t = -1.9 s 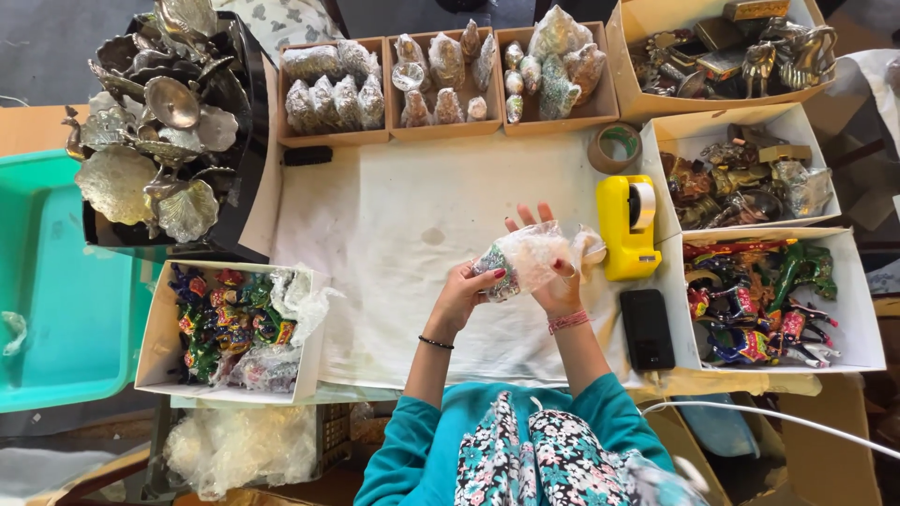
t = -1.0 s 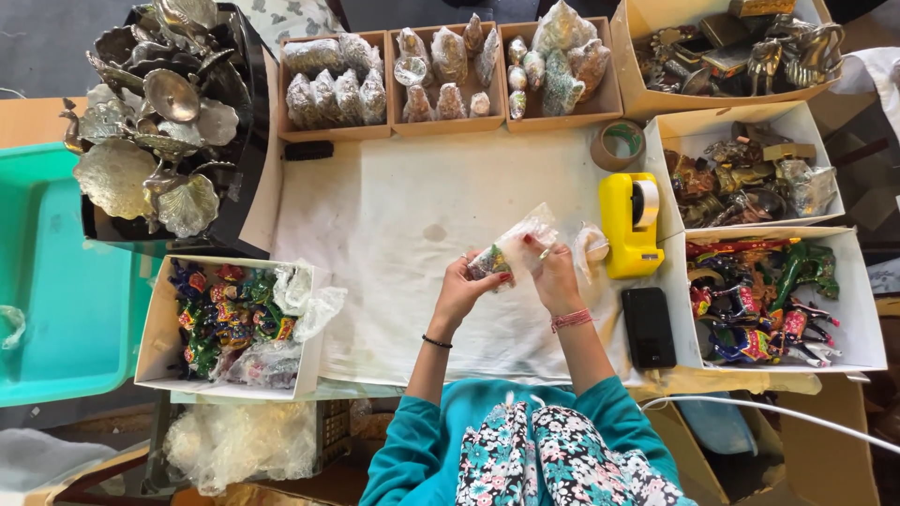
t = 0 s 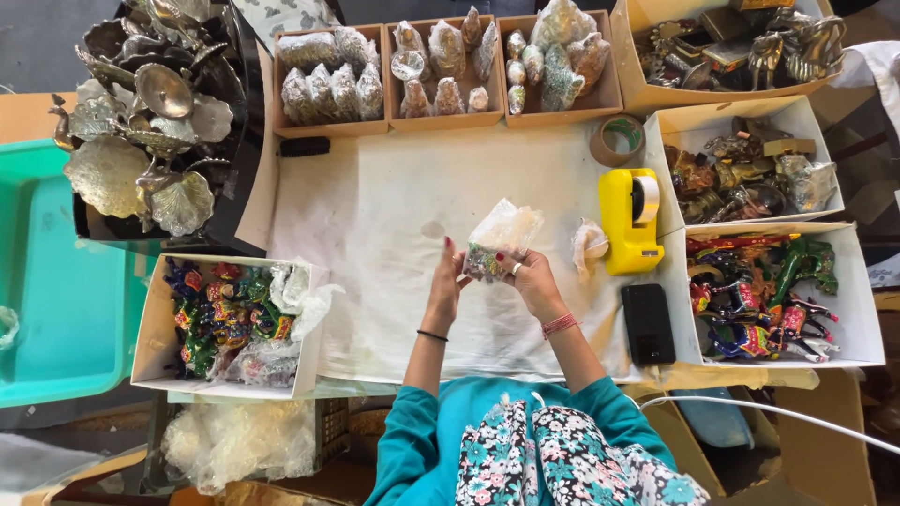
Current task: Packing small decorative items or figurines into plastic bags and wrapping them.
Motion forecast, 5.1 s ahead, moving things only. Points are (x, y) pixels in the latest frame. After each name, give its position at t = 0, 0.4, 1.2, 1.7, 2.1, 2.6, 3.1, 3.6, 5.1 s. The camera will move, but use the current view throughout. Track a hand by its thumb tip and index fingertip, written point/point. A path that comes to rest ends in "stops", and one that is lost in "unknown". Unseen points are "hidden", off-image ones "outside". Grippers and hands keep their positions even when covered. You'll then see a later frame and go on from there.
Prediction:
small figurine in a clear plastic bag: (498, 243) (492, 249) (498, 247) (496, 256) (493, 263) (489, 255) (477, 245) (490, 250) (475, 267)
left hand: (451, 243)/(479, 247) (481, 249)/(484, 251) (494, 247)/(488, 245) (489, 259)/(488, 258) (485, 263)/(482, 262) (483, 258)/(479, 257) (482, 246)/(473, 249) (487, 248)/(489, 249) (466, 250)/(478, 249)

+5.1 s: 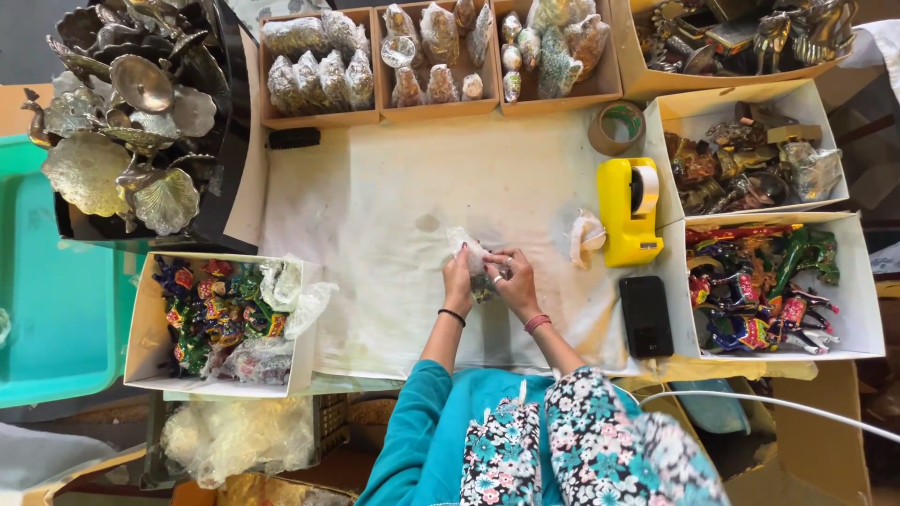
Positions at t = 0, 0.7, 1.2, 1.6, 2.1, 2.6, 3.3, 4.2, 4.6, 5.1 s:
small figurine in a clear plastic bag: (474, 263) (486, 271) (494, 269) (492, 283) (489, 280) (497, 276) (470, 261) (501, 228) stops
left hand: (464, 245)/(476, 244) (482, 257)/(491, 251) (497, 269)/(494, 260) (494, 276)/(497, 271) (489, 273)/(489, 263) (499, 284)/(492, 260) (474, 261)/(460, 245) (462, 231)/(460, 211) (488, 235)/(491, 217) (472, 229)/(483, 222)
right hand: (491, 264)/(486, 256) (491, 267)/(489, 252) (502, 257)/(501, 253) (505, 260)/(504, 249) (497, 263)/(498, 244) (508, 258)/(505, 251) (491, 276)/(480, 261) (497, 246)/(511, 219) (505, 243)/(502, 230) (515, 240)/(501, 232)

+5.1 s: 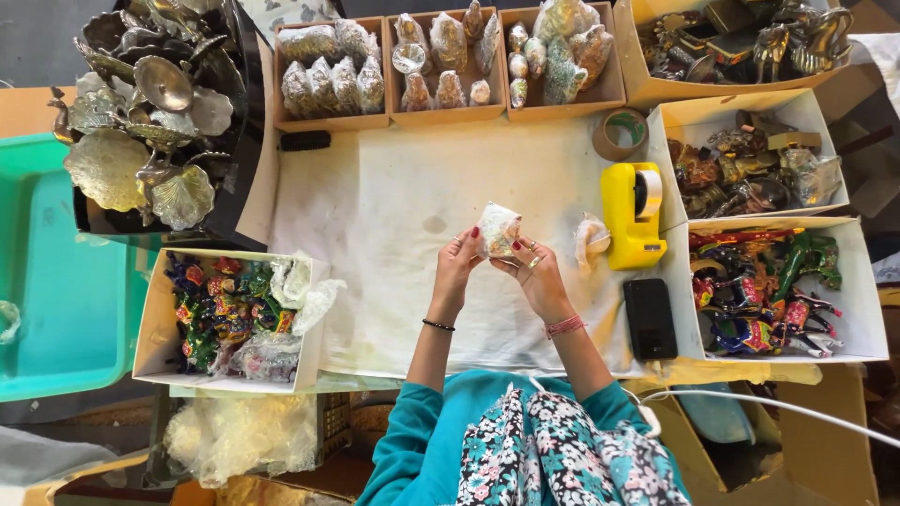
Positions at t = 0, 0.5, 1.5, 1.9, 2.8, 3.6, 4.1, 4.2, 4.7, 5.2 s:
small figurine in a clear plastic bag: (498, 231) (511, 227) (505, 241) (478, 240) (470, 249) (477, 249) (467, 239) (466, 239) (495, 252) (492, 263)
left hand: (474, 233)/(486, 226) (459, 224)/(486, 215) (474, 249)/(478, 230) (463, 254)/(475, 242) (431, 254)/(427, 223) (485, 254)/(489, 249) (488, 251)/(490, 237) (476, 245)/(484, 239) (482, 243)/(494, 245) (483, 243)/(488, 236)
right hand: (517, 244)/(503, 236) (527, 240)/(508, 234) (553, 231)/(542, 228) (513, 249)/(505, 233) (484, 263)/(487, 262) (499, 257)/(502, 249) (486, 269)/(484, 243) (486, 266)/(482, 245) (499, 228)/(493, 227) (502, 242)/(489, 237)

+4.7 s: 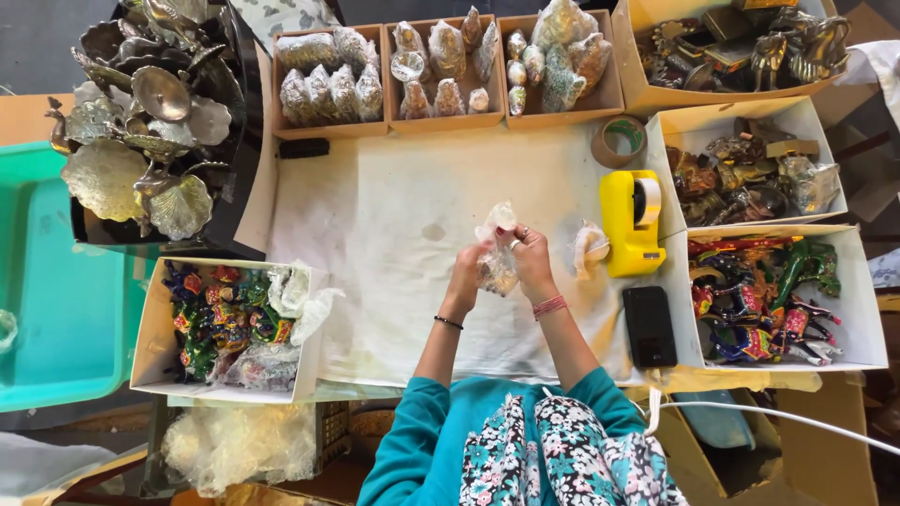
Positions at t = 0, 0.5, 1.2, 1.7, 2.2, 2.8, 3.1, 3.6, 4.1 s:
small figurine in a clear plastic bag: (496, 253) (493, 264) (496, 251) (475, 242) (468, 233) (489, 236) (492, 234) (456, 225) (481, 239)
left hand: (484, 245)/(496, 247) (485, 244)/(489, 237) (494, 254)/(497, 240) (475, 241)/(468, 222) (451, 228)/(459, 214) (453, 231)/(477, 215) (486, 239)/(492, 233) (456, 233)/(458, 223) (484, 249)/(477, 231)
right hand: (501, 229)/(495, 229) (503, 243)/(491, 238) (505, 231)/(508, 228) (488, 255)/(480, 236) (476, 258)/(467, 240) (502, 233)/(500, 225) (501, 237)/(504, 221) (705, 242)/(715, 237) (657, 232)/(666, 239)

